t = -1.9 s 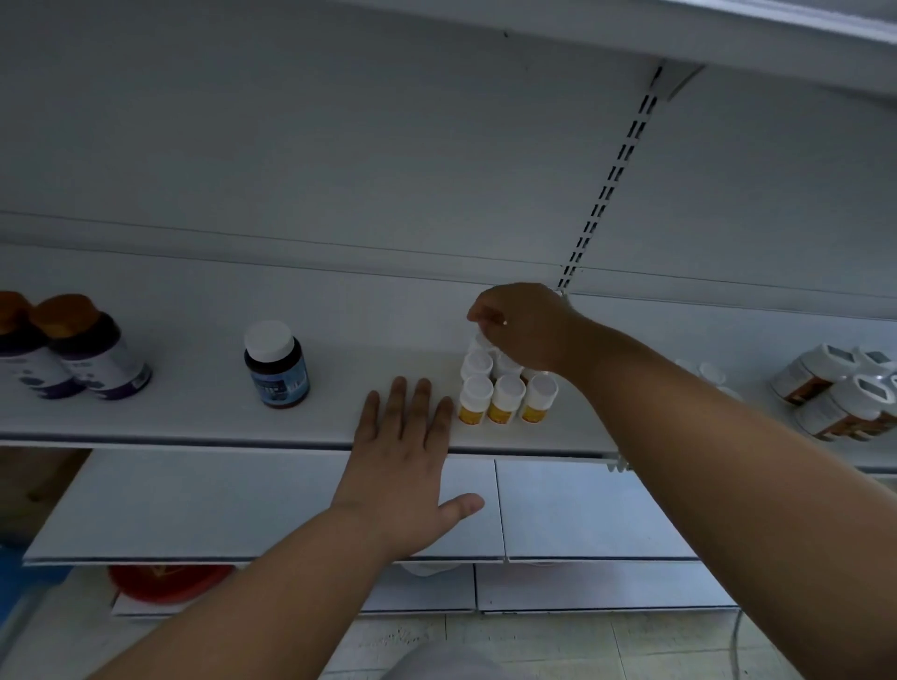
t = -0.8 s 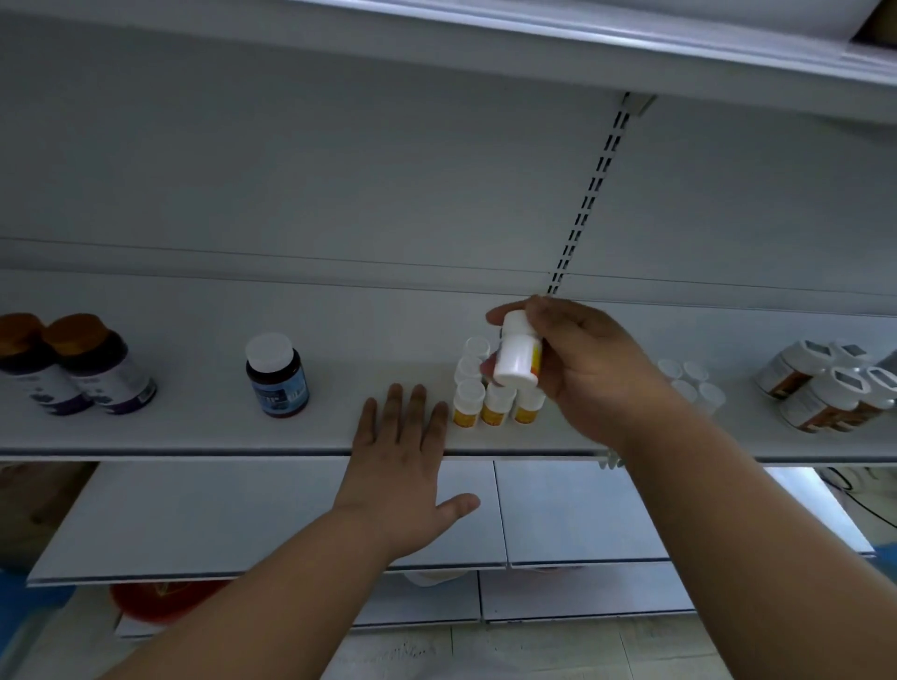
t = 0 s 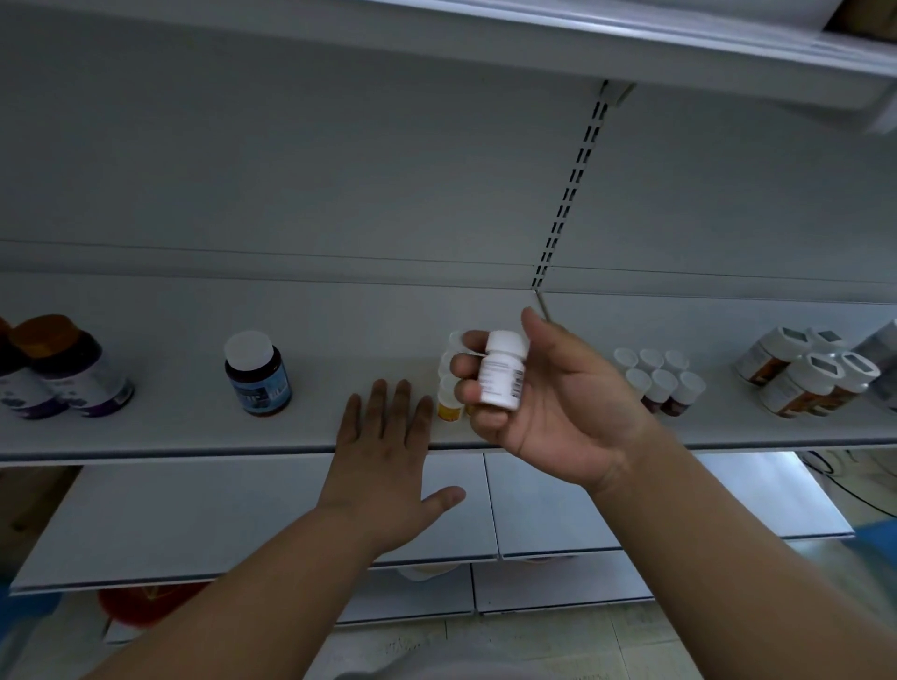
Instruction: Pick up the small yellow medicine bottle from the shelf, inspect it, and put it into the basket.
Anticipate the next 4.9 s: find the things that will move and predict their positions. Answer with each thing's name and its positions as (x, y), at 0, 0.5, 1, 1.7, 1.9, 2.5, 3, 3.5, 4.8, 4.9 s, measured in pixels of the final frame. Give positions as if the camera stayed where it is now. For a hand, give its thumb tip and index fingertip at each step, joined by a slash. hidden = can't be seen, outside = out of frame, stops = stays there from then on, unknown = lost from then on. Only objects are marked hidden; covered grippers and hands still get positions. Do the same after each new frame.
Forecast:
small white bottle with yellow label: (503, 370) (498, 378) (514, 398) (458, 411) (334, 504) hidden outside outside outside outside
left hand: (464, 483)/(423, 396) (463, 481)/(426, 390) (463, 479)/(425, 388) (455, 476)/(418, 410) (362, 552)/(325, 511) outside outside outside outside outside
right hand: (508, 321)/(460, 343) (493, 355)/(466, 350) (480, 411)/(500, 380) (448, 363)/(434, 391) (326, 470)/(319, 474) unknown

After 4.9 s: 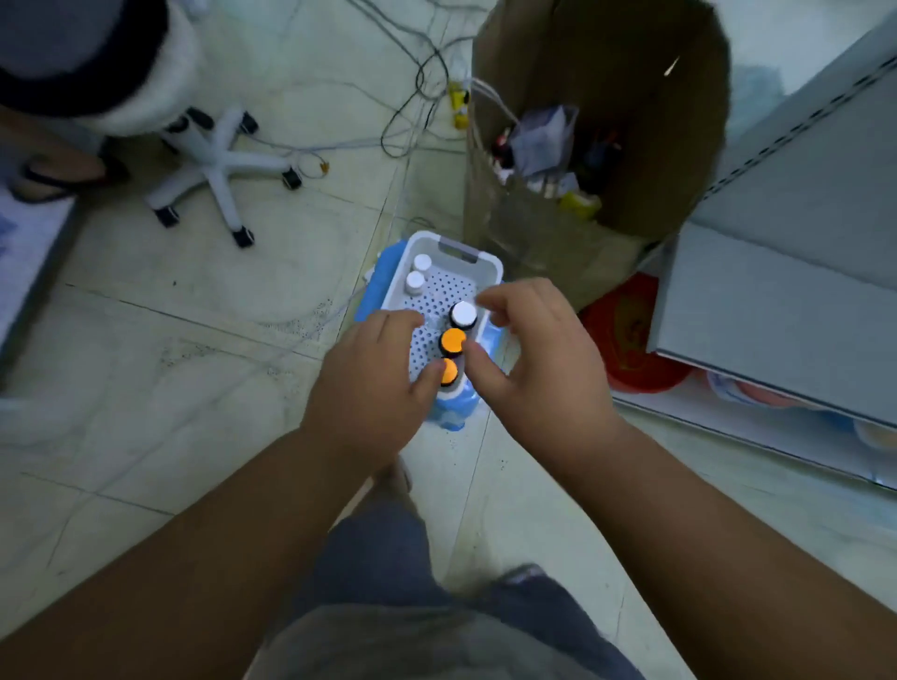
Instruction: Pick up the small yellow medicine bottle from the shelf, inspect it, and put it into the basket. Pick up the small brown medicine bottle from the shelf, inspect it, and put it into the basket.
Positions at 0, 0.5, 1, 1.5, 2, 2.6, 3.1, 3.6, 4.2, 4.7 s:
left hand: (442, 354)/(417, 324) outside unknown

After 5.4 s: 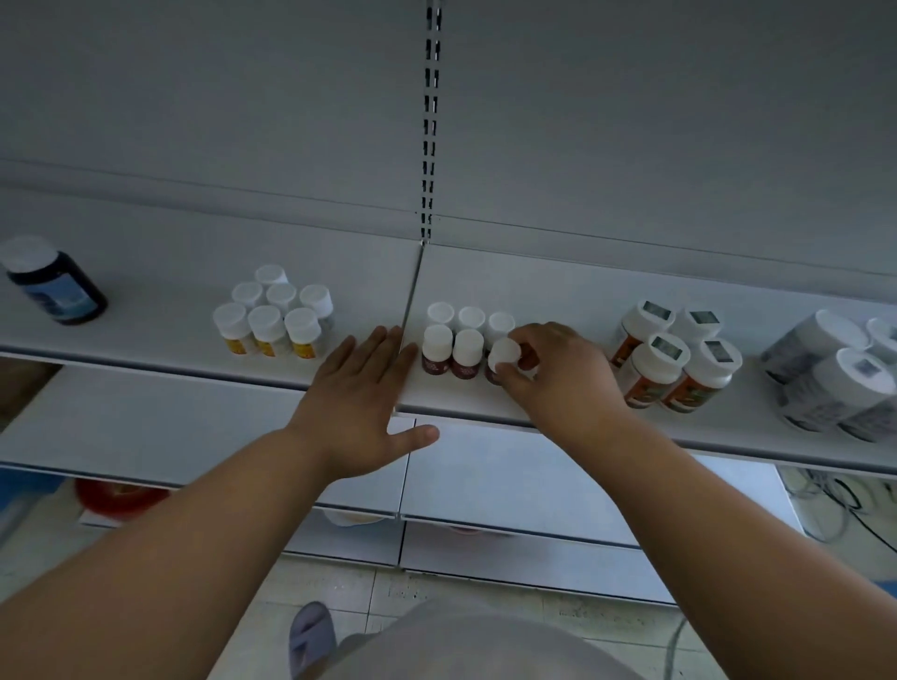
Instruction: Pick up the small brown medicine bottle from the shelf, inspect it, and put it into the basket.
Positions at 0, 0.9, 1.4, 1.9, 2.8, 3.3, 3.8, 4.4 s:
small brown bottle with white cap: (502, 360) hidden hidden hidden hidden (480, 370) stops
small brown bottle with white cap: (467, 353) (482, 341) (551, 355) (528, 378) (484, 366) (464, 406) (474, 341) hidden
right hand: (501, 357)/(511, 347) (490, 328)/(497, 317) (568, 291)/(515, 321) (554, 329)/(478, 339) (470, 384)/(480, 345) (461, 388)/(430, 382) (476, 339)/(473, 305) (425, 354)/(441, 334)

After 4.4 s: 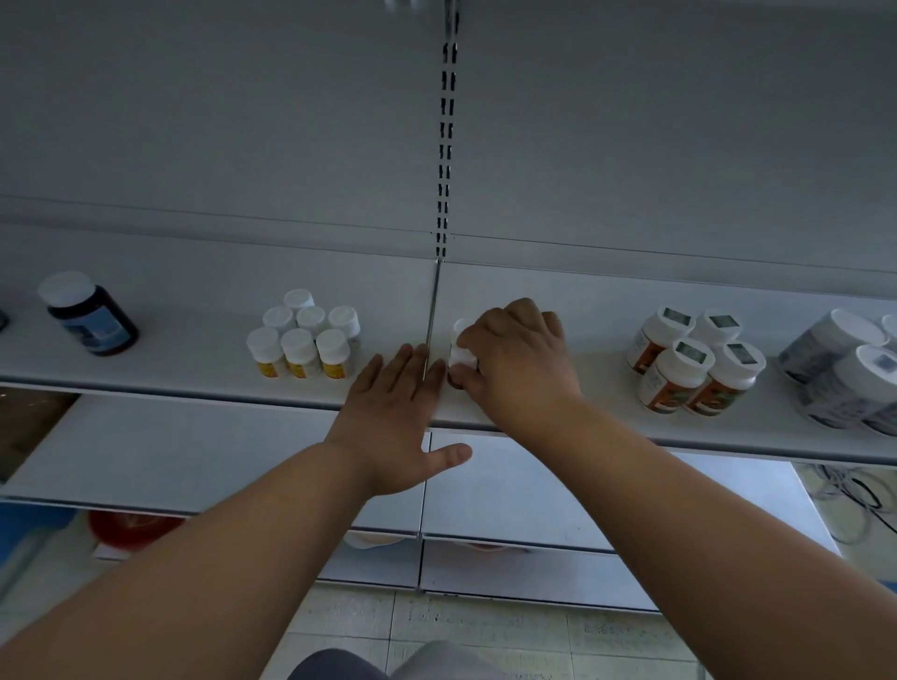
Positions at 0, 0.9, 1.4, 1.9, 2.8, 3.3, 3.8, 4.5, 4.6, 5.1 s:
small brown bottle with white cap: (461, 365) (509, 377) (511, 385) (494, 393) (464, 350) (461, 365) stops
small brown bottle with white cap: (462, 329) (462, 329) (462, 329) (462, 329) (462, 329) (462, 329) (459, 325) (500, 347) (491, 351) (511, 359)
right hand: (455, 369)/(468, 349) (506, 342)/(468, 343) (523, 338)/(461, 355) (501, 358)/(466, 359) (464, 346)/(467, 331) (466, 348)/(468, 335) (470, 296)/(475, 297) (488, 298)/(470, 316) (499, 301)/(442, 325) (492, 313)/(478, 335)

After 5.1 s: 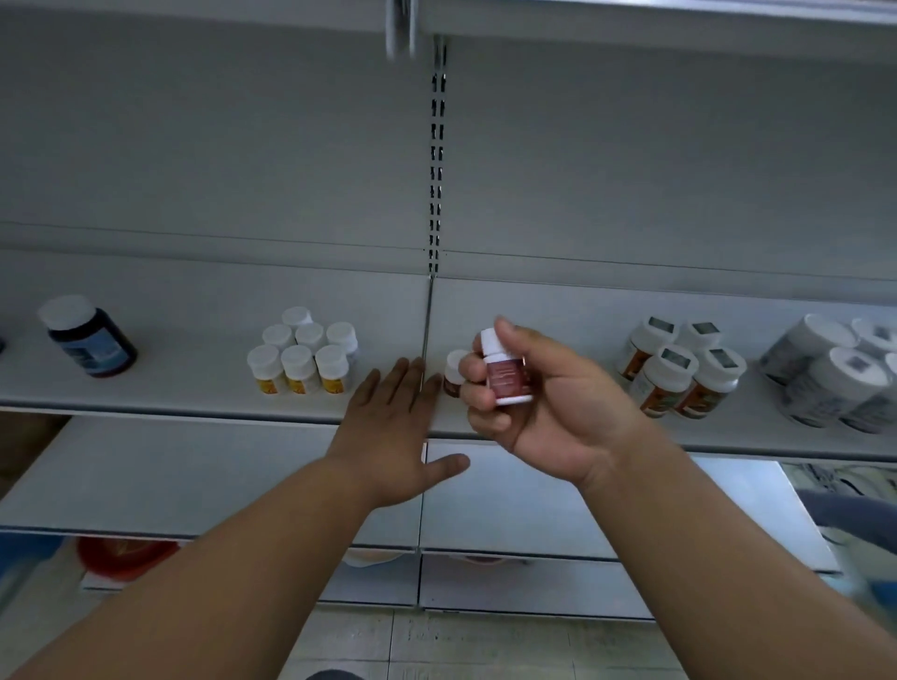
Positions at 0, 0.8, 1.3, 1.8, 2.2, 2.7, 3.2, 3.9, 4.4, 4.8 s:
small brown bottle with white cap: (506, 367) (481, 371) (487, 323) (463, 330) (452, 345) stops
small brown bottle with white cap: hidden hidden hidden hidden (481, 345) (491, 319) (517, 358) (520, 380) (529, 387) (501, 377)
right hand: (487, 324)/(474, 346) (454, 398)/(481, 357) (480, 288)/(480, 314) (456, 322)/(466, 309) (480, 333)/(475, 323) (507, 279)/(478, 290) (510, 291)/(475, 328) (522, 332)/(475, 361) (527, 341)/(492, 361) (484, 389)/(486, 350)

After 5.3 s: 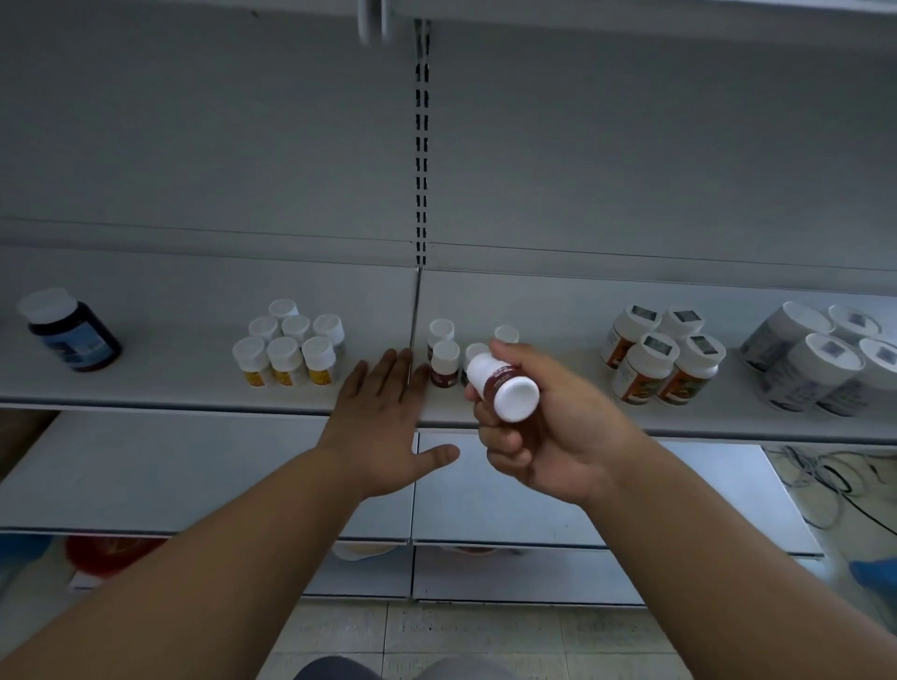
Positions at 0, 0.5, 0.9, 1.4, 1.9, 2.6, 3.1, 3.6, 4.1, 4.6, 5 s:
small brown bottle with white cap: (503, 387) (339, 451) outside outside outside outside outside outside outside hidden hidden
left hand: (457, 441)/(425, 358) (342, 514)/(314, 444) (6, 642)/outside outside outside outside outside outside outside outside outside/(40, 509)
right hand: (480, 351)/(467, 393) (330, 461)/(344, 438) outside outside outside outside outside outside outside unknown

